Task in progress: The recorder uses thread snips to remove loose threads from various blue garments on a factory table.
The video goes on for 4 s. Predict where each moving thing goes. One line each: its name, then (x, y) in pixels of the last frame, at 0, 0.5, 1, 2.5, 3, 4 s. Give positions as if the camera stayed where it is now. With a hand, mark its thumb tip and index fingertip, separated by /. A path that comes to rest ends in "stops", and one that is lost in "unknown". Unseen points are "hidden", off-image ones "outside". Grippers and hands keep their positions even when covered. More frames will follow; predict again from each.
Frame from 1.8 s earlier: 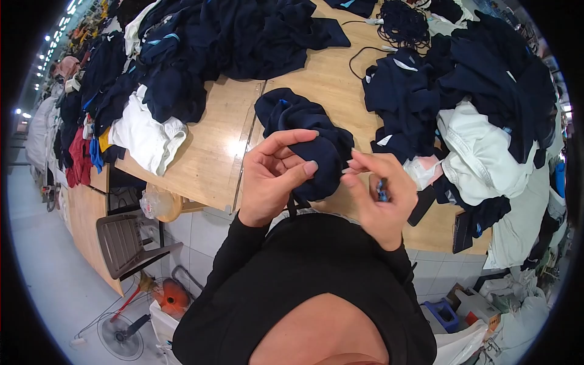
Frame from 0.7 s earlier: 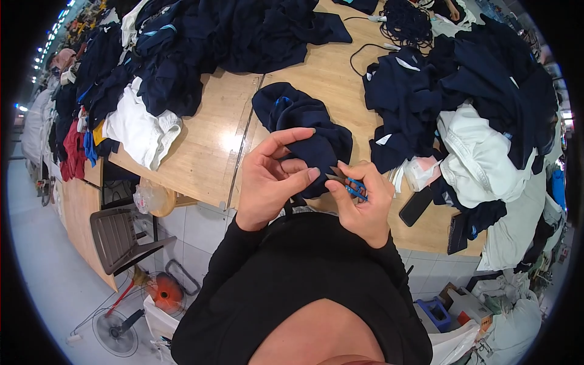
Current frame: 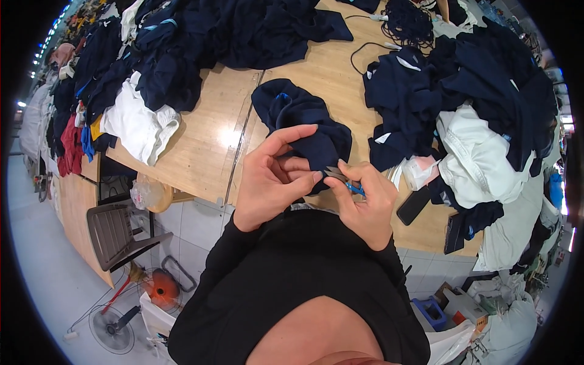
navy garment with blue trim: (306, 123) (306, 125) (306, 122) (311, 133) (317, 147) (322, 142)
blue thread snips: (347, 181) (347, 181) (357, 176) (365, 168) (379, 189) (388, 187)
left hand: (317, 176)/(311, 128) (314, 178)/(312, 129) (320, 177)/(318, 129) (300, 156)/(300, 124) (251, 146)/(258, 139) (221, 140)/(268, 119)
right hand: (330, 176)/(347, 172) (328, 178)/(342, 170) (339, 160)/(346, 152) (345, 158)/(344, 162) (397, 149)/(389, 151) (401, 152)/(396, 156)

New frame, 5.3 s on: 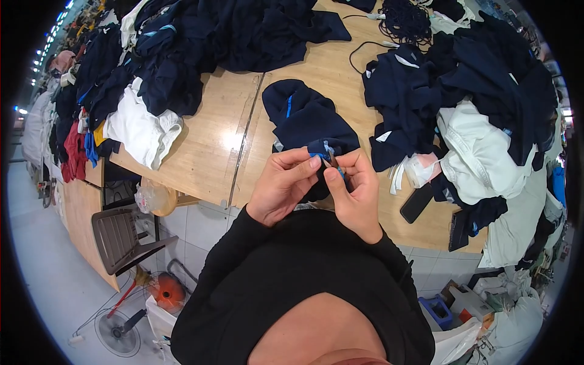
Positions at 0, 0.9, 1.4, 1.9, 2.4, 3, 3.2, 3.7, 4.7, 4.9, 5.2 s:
navy garment with blue trim: (308, 128) (309, 126) (312, 125) (307, 122) (308, 122) (308, 123) (308, 125) (309, 127) (339, 153) (346, 153) (349, 151)
blue thread snips: (338, 168) (334, 160) (332, 157) (330, 154) (329, 155) (334, 163) (334, 164) (378, 169) (459, 182) (472, 192) (459, 179)
left hand: (312, 159)/(323, 153) (316, 160)/(320, 153) (313, 151)/(317, 147) (308, 143)/(311, 141) (309, 146)/(313, 141) (313, 151)/(316, 146) (314, 153)/(317, 147) (310, 146)/(314, 144) (306, 157)/(305, 149) (277, 116)/(275, 116) (314, 155)/(309, 118)
right hand: (325, 170)/(335, 167) (328, 161)/(334, 166) (329, 156)/(332, 161) (330, 159)/(333, 162) (325, 164)/(331, 164) (324, 163)/(333, 164) (325, 164)/(333, 165) (350, 151)/(351, 153) (455, 176)/(451, 167) (469, 184)/(468, 172) (451, 173)/(457, 162)

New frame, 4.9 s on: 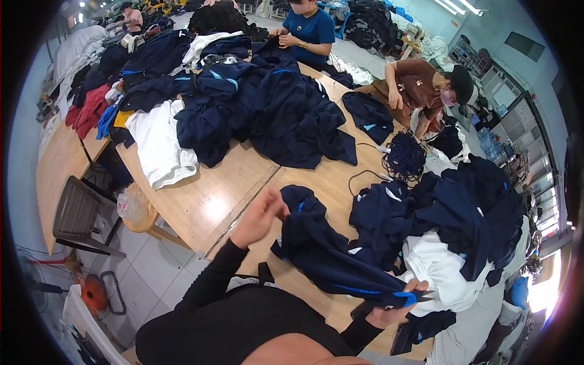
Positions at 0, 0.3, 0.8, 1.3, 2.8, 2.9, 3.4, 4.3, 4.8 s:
navy garment with blue trim: (324, 254) (326, 253) (316, 251) (311, 248) (299, 243) (306, 243) (306, 242) (313, 254) (318, 251)
blue thread snips: (418, 297) (410, 290) (408, 282) (394, 287) (328, 261) (379, 246) (343, 260) (376, 273) (362, 265)
left hand: (283, 208)/(281, 207) (297, 248)/(304, 219) (254, 201)/(255, 201) (257, 231)/(259, 227) (250, 217)/(248, 209) (253, 206)/(250, 195) (265, 246)/(261, 232) (259, 215)/(278, 211) (294, 235)/(304, 215)
right hand: (416, 291)/(417, 283) (404, 284)/(410, 277) (404, 275)/(407, 271) (375, 276)/(378, 277) (312, 258)/(316, 250) (357, 243)/(359, 234) (329, 250)/(331, 248) (379, 263)/(371, 261) (356, 257)/(353, 259)

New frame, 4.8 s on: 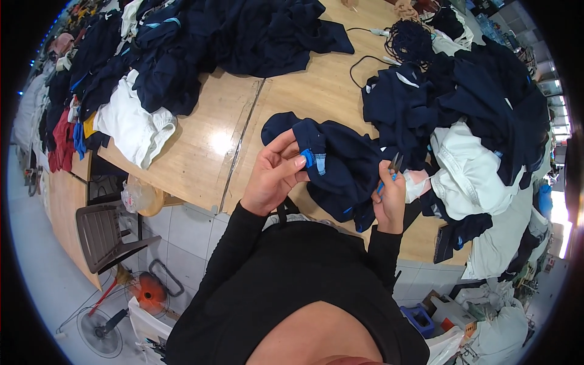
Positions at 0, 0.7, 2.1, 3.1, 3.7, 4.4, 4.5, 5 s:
navy garment with blue trim: (338, 164) (294, 174) (327, 176) (319, 154) stops
blue thread snips: (392, 172) (379, 164) (400, 178) (359, 191) (364, 198) (361, 201) (360, 201) (357, 196)
left hand: (301, 158)/(307, 128) (239, 158)/(232, 148) (309, 171)/(309, 160) (320, 196)/(326, 176) (327, 191)/(329, 176) (329, 200)/(330, 187) stops
right hand: (383, 162)/(380, 166) (365, 159)/(373, 147) (383, 172)/(385, 165) (338, 180)/(346, 173) (350, 195)/(361, 188) (342, 198)/(356, 196) (341, 199)/(356, 197) (339, 188)/(351, 177)

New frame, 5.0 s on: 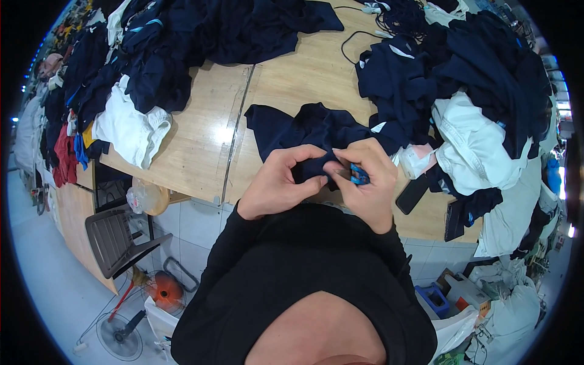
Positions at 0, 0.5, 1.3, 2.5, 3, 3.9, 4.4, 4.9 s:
blue thread snips: (354, 172) (365, 169) (356, 177) (378, 165) (338, 160) (361, 171) (351, 166) (348, 173)
left hand: (324, 180)/(326, 164) (320, 173)/(324, 156) (311, 184)/(322, 168) (319, 169)/(327, 156) (322, 161)/(326, 140) (317, 155)/(323, 131) (320, 164)/(323, 127) (317, 152)/(312, 129)
right hand: (334, 165)/(346, 152) (352, 173)/(360, 154) (339, 182)/(355, 173) (354, 154)/(361, 136) (332, 154)/(335, 146) (339, 158)/(347, 158) (330, 152)/(335, 136) (337, 161)/(338, 150)

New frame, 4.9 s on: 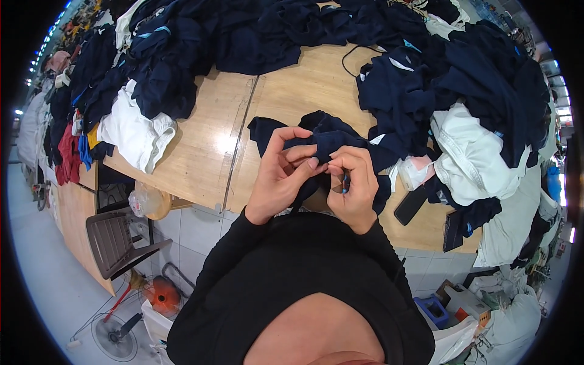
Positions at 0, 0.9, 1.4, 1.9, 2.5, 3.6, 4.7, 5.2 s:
navy garment with blue trim: (321, 139) (314, 142) (314, 139) (317, 142) (319, 140) (316, 143) (312, 164) (323, 167)
blue thread snips: (346, 182) (358, 172) (338, 165) (328, 172) (328, 170) (349, 173) (366, 151) (401, 161)
left hand: (316, 162)/(312, 139) (311, 151)/(307, 147) (306, 159)/(300, 158) (307, 170)/(301, 166) (312, 170)/(306, 165) (310, 164)/(302, 165) (291, 150)/(281, 135) (301, 155)/(320, 141)
right hand: (336, 171)/(336, 160) (340, 154)/(345, 150) (323, 164)/(341, 152) (312, 168)/(330, 159) (315, 162)/(331, 157) (333, 161)/(352, 158) (354, 146)/(351, 147) (391, 141)/(384, 142)

